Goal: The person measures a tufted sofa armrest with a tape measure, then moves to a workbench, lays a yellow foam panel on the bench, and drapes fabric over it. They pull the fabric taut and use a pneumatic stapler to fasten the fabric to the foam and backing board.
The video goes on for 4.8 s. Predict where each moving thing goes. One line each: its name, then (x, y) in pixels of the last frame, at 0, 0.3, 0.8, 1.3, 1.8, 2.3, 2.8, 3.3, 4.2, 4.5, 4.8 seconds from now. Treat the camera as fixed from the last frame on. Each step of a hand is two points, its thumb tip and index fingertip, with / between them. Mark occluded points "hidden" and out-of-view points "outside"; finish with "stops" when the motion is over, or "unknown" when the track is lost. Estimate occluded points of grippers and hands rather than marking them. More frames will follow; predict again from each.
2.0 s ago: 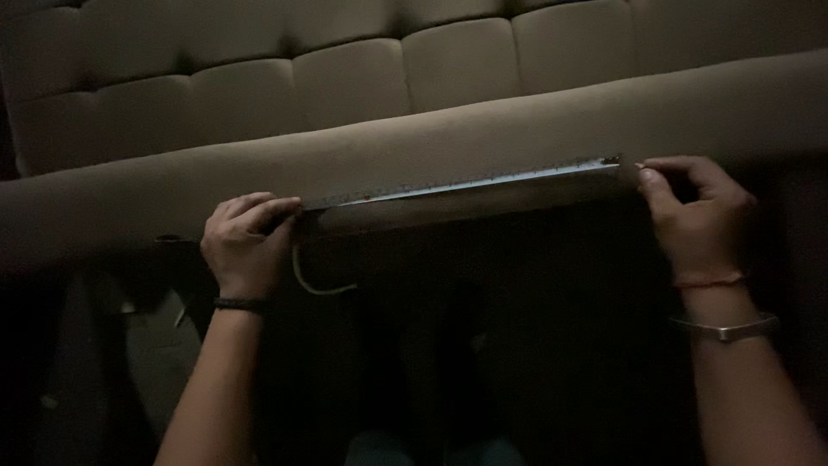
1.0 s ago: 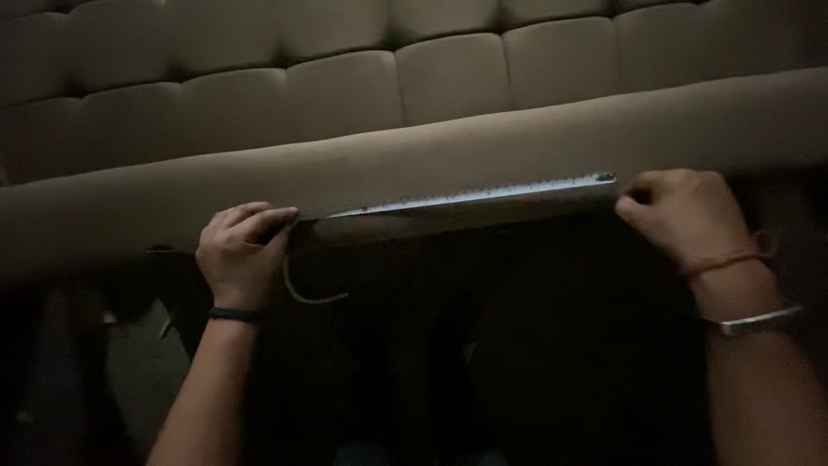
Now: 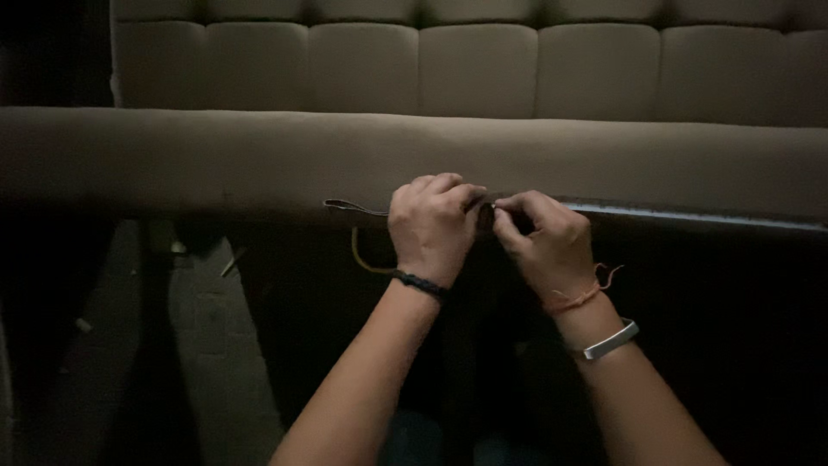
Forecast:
blue and white tape measure: (486, 202) (514, 204) (515, 121) (466, 88) (451, 94) (449, 92) (451, 89) (526, 96) (644, 111) (620, 113) (602, 109)
thin marking pen: (494, 207) (526, 226) (517, 172) (467, 153) (464, 146) (465, 148) hidden hidden (712, 147) (686, 167) (640, 174)
left hand: (476, 199)/(476, 193) (486, 207)/(486, 202) (455, 221)/(451, 222) (442, 204)/(439, 201) (442, 198)/(440, 195) (438, 191)/(436, 188) (438, 191)/(436, 188) (508, 212)/(502, 205) (602, 236)/(595, 231) (598, 224)/(586, 221) (584, 225)/(575, 224)
right hand: (497, 209)/(503, 207) (536, 226)/(531, 228) (530, 171)/(517, 170) (479, 148)/(468, 145) (475, 140)/(456, 134) (469, 143)/(458, 139) (468, 150)/(456, 146) (546, 163)/(535, 161) (730, 146)/(727, 143) (689, 166)/(686, 164) (659, 171)/(643, 169)

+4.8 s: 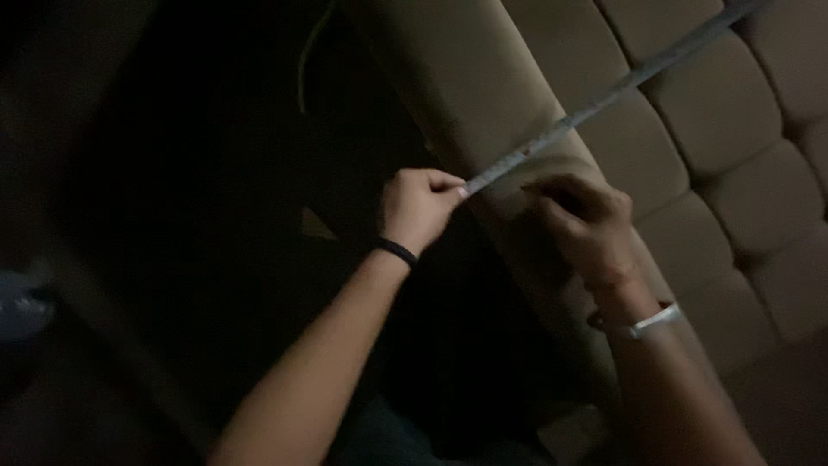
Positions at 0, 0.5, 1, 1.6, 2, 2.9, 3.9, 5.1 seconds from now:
blue and white tape measure: (563, 127) (561, 120) (561, 120) (551, 118) (485, 150) (525, 309) (712, 358) (754, 264)
thin marking pen: (527, 189) (510, 186) (508, 182) (540, 186) (562, 189) (610, 422) (735, 448) (778, 285)
left hand: (462, 191)/(460, 188) (464, 182)/(463, 180) (464, 184)/(465, 182) (458, 184)/(458, 182) (417, 227)/(422, 221) (539, 261)/(531, 276) (694, 298)/(687, 303) (698, 217)/(702, 224)
right hand: (538, 199)/(532, 189) (516, 185)/(508, 167) (516, 181)/(516, 167) (515, 188)/(514, 170) (565, 197)/(561, 190) (619, 435)/(623, 425) (737, 462)/(735, 446) (791, 289)/(777, 271)

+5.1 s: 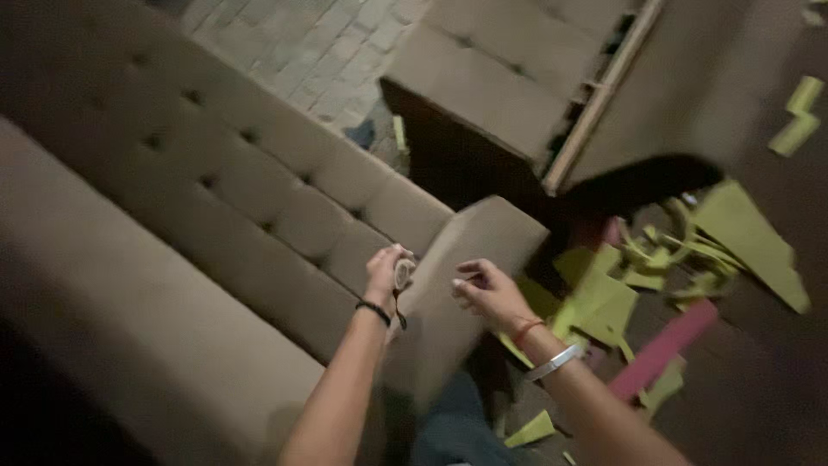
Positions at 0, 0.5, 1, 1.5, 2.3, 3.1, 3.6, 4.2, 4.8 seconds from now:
blue and white tape measure: (404, 272) (368, 245) (362, 241) (335, 225) hidden hidden hidden hidden hidden
thin marking pen: (457, 280) (454, 273) (453, 279) (586, 249) outside outside outside outside outside
left hand: (397, 249)/(406, 253) (385, 252)/(379, 254) (387, 256)/(359, 237) (501, 254)/(490, 234) (652, 150)/(644, 139) outside outside outside outside
right hand: (458, 279)/(458, 269) (456, 275)/(457, 272) (455, 275)/(454, 277) (662, 227)/(654, 222) outside outside outside outside outside

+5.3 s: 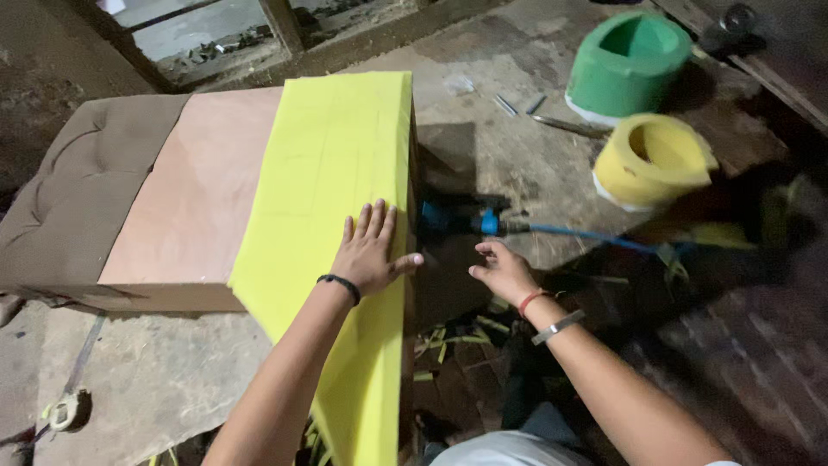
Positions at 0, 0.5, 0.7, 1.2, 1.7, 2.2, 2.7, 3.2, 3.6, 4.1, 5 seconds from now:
sofa armrest with yellow foam panel: (272, 214) (272, 214) (272, 214) (268, 212) (282, 221) (310, 237) (324, 227) (322, 219) (353, 240) stops
blue pneumatic stapler: (459, 219) (445, 229) (480, 193) (509, 146) stops
cream tape measure: (67, 410) (67, 410) (67, 410) (67, 410) (67, 410) (67, 410) (67, 410) (67, 410) (134, 372) (157, 355) (81, 377)
brown fabric with pale green backing: (6, 266) (6, 266) (6, 266) (6, 266) (6, 266) (6, 266) (6, 266) (6, 266) (6, 266) (6, 266) (29, 251)
left hand: (422, 258)/(389, 206) (366, 236)/(330, 190) (366, 243)/(327, 200) (390, 266)/(341, 235) (387, 311)/(340, 295) (349, 400)/(319, 384) (265, 369)/(249, 351) (271, 355)/(272, 350) (194, 360)/(183, 349) (269, 346)/(260, 333) (194, 235)/(204, 222)
right hand: (470, 269)/(479, 248) (455, 274)/(439, 258) (474, 252)/(470, 229) (385, 158)/(384, 138) (329, 129)/(347, 108) (428, 183)/(443, 151) (479, 208)/(496, 172) (359, 282)/(347, 221) (283, 299)/(274, 242) (324, 266)/(335, 223) (337, 304)/(358, 274)

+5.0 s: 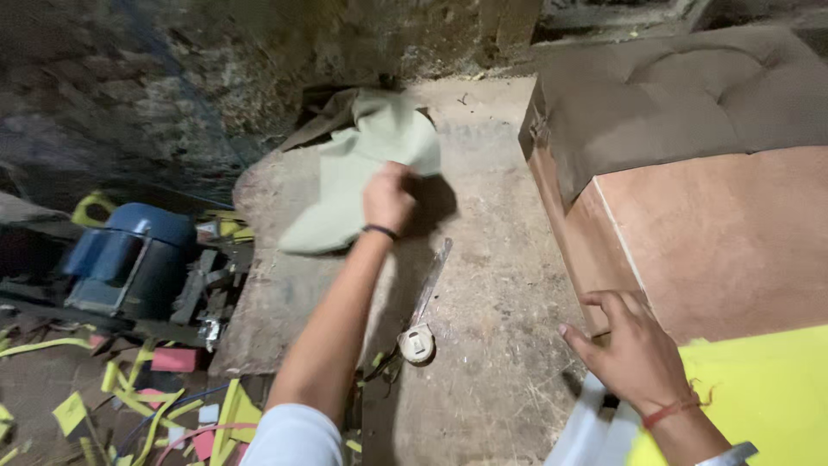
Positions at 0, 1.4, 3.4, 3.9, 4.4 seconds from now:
brown fabric with pale green backing: (362, 168) hidden outside (793, 312) outside
left hand: (405, 185)/(418, 174) outside (587, 282)/(544, 218) (533, 260)/(524, 239) (65, 326)/(87, 295)
right hand: (567, 328)/(592, 301) outside unknown

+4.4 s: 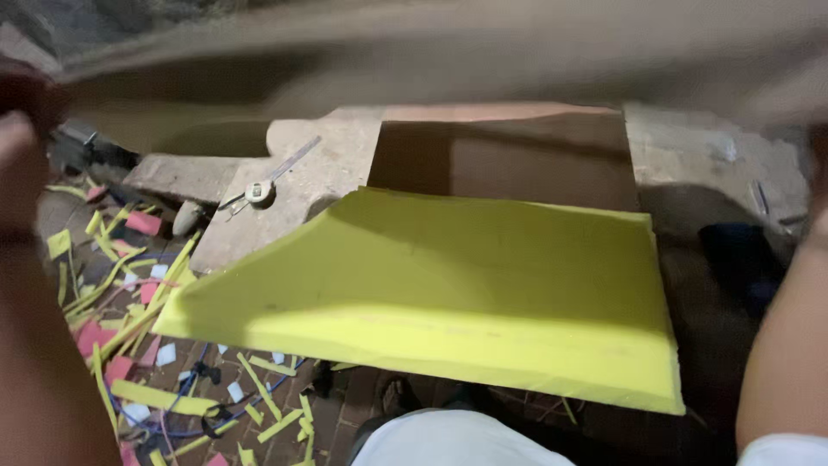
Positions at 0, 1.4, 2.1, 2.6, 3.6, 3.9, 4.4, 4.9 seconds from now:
brown fabric with pale green backing: (427, 58) (445, 252) (416, 238) (411, 210) (357, 244) (334, 244) (304, 242) (332, 261)
left hand: (41, 130)/(60, 112) (173, 259)/(160, 259) (349, 338)/(375, 298) (318, 211)/(315, 204) (370, 279)/(317, 244) (335, 290)/(286, 267) (293, 329)/(275, 330) (381, 433)/(339, 434)
right hand: outside (647, 359)/(669, 329) (673, 272)/(671, 239) (655, 170)/(649, 154) (512, 150)/(510, 142) (445, 144)/(460, 114) (417, 124)/(416, 118) (450, 172)/(430, 167)

